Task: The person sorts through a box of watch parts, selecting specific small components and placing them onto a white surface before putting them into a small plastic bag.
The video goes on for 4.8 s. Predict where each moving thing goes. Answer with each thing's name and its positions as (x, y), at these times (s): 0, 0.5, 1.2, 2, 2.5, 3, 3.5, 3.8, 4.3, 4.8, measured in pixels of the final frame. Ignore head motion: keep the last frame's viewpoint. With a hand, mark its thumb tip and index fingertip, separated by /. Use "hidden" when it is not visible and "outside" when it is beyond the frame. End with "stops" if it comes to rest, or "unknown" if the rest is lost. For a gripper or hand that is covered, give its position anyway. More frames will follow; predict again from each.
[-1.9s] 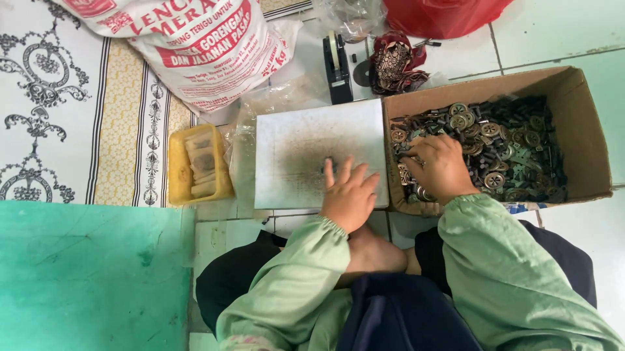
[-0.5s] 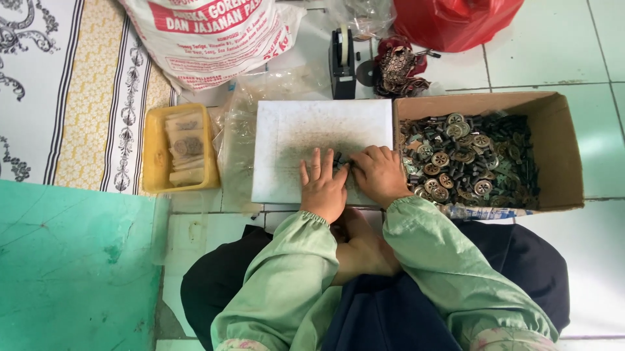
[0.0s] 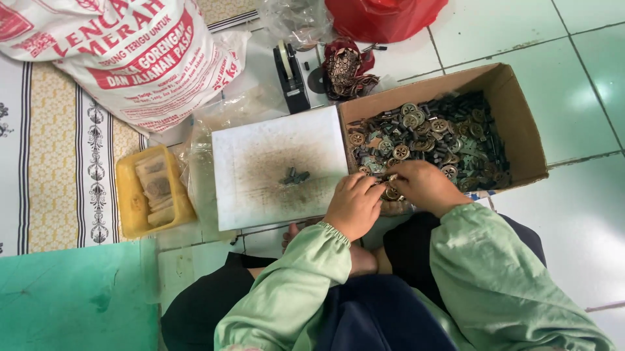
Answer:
small black cylindrical parts: hidden hidden hidden hidden hidden (380, 145) (309, 188) (305, 184) (306, 185) hidden
left hand: (380, 200)/(382, 188) (401, 194)/(393, 184) (392, 191)/(390, 181) (372, 182)/(372, 183) (375, 178)/(371, 184) (374, 186)/(371, 187) (294, 196)/(291, 191) (293, 191)/(291, 187) (294, 190)/(292, 186) (321, 207)/(318, 206)
right hand: (397, 179)/(389, 169) (429, 142)/(425, 134) (375, 148)/(375, 147) (374, 144)/(372, 143) (369, 146)/(372, 148) (377, 150)/(378, 151) (309, 195)/(313, 192) (309, 186)/(310, 181) (306, 188)/(308, 182) (347, 211)/(346, 205)

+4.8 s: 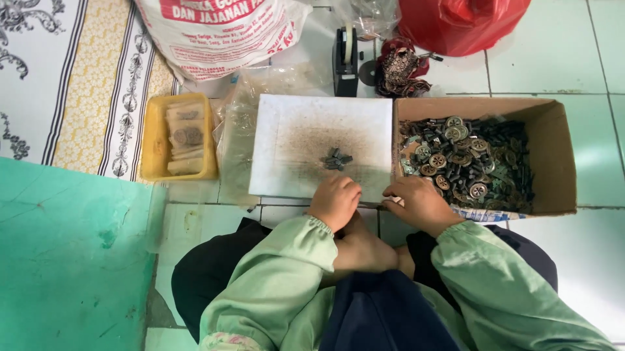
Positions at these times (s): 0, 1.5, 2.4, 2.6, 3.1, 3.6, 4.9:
small black cylindrical parts: hidden hidden hidden hidden (414, 169) (343, 173) hidden
left hand: (359, 193)/(356, 192) (411, 167)/(418, 162) (406, 177)/(409, 177) (408, 176)/(412, 175) (382, 185)/(383, 184) (332, 179)/(332, 175) (384, 188)/(381, 188)
right hand: (386, 202)/(386, 196) (431, 159)/(427, 164) (409, 149)/(414, 155) (415, 152)/(418, 154) (406, 172)/(404, 167) (348, 175)/(349, 172) (404, 187)/(403, 178)

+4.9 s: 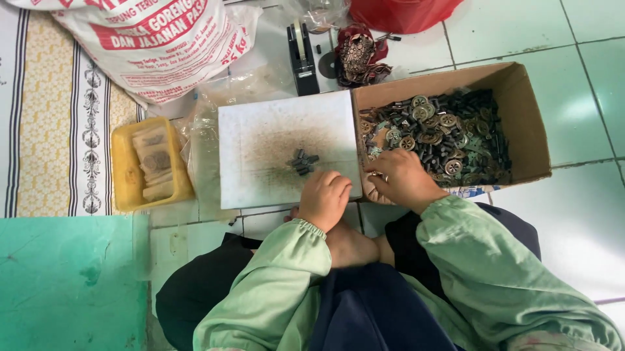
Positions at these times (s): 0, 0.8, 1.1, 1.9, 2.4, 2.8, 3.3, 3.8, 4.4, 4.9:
small black cylindrical parts: hidden hidden hidden hidden hidden hidden hidden (376, 181) (325, 163) (329, 162)
left hand: (349, 184)/(346, 184) (383, 180)/(380, 183) (386, 177)/(384, 178) (388, 173)/(387, 175) (386, 172)/(390, 170) (387, 173)/(390, 177) (390, 171)/(390, 179) (352, 196)/(353, 196) (310, 173)/(308, 179) (311, 169)/(309, 174)
right hand: (371, 178)/(369, 169) (413, 149)/(411, 144) (397, 157)/(402, 144) (396, 142)/(398, 137) (400, 159)/(392, 159) (393, 144)/(391, 144) (386, 148)/(391, 148) (375, 182)/(373, 175) (328, 165)/(329, 160) (332, 161)/(327, 157)

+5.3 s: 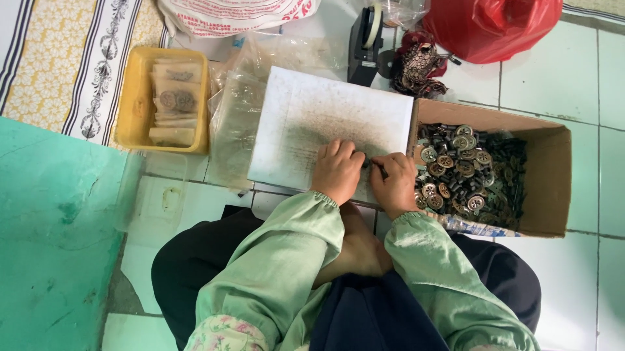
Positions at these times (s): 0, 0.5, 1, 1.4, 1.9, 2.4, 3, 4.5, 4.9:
small black cylindrical parts: hidden hidden hidden hidden hidden (464, 181) (446, 192) hidden hidden
left hand: (356, 164)/(354, 166) (405, 199)/(398, 201) (435, 219)/(421, 214) (450, 213)/(447, 204) (447, 215)/(433, 202) (429, 207)/(425, 204) (438, 195)/(442, 192) (395, 197)/(393, 193) (435, 208)/(432, 202)
right hand: (375, 166)/(373, 160) (415, 204)/(415, 197) (483, 189)/(479, 179) (482, 187)/(479, 178) (467, 188)/(467, 183) (470, 184)/(462, 178) (452, 197)/(445, 189) (406, 192)/(400, 182) (478, 191)/(471, 183)

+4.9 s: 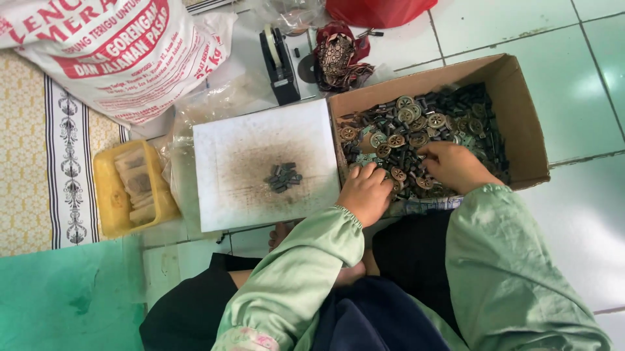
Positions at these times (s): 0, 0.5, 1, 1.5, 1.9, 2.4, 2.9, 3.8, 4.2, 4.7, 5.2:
small black cylindrical parts: hidden hidden hidden hidden hidden hidden (373, 176) (292, 196) (296, 191) hidden hidden
left hand: (388, 194)/(384, 190) (401, 195)/(389, 181) (399, 195)/(386, 184) (391, 198)/(383, 187) (392, 198)/(387, 183) (391, 195)/(385, 182) (374, 195)/(378, 192) (288, 201)/(286, 195) (290, 197)/(287, 194) (288, 198)/(284, 194) (377, 210)/(365, 211)
right hand: (426, 162)/(420, 155) (414, 148)/(409, 139) (370, 145)/(372, 144) (367, 150)/(365, 148) (368, 141)/(363, 143) (367, 143)/(373, 141) (377, 178)/(378, 174) (304, 197)/(297, 189) (305, 195)/(305, 190) (302, 198)/(299, 193) (399, 181)/(394, 174)

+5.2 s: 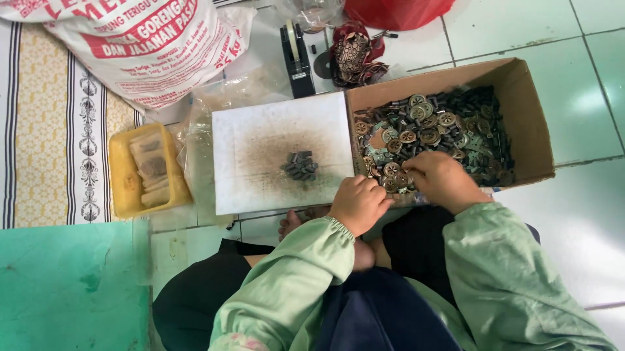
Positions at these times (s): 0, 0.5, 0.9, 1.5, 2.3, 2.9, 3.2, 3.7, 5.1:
small black cylindrical parts: hidden hidden hidden hidden (414, 154) (341, 174) (328, 160) (330, 163) hidden
left hand: (390, 197)/(378, 198) (416, 193)/(409, 182) (415, 193)/(408, 180) (416, 193)/(406, 182) (415, 190)/(409, 182) (304, 196)/(302, 185) (301, 183)/(299, 167) (304, 179)/(302, 160) (415, 211)/(406, 184)
right hand: (410, 172)/(406, 165) (438, 155)/(432, 146) (424, 152)/(429, 152) (424, 163)/(429, 155) (410, 157)/(415, 148) (341, 181)/(343, 171) (327, 166)/(332, 156) (331, 169)/(332, 156) (439, 162)/(438, 155)

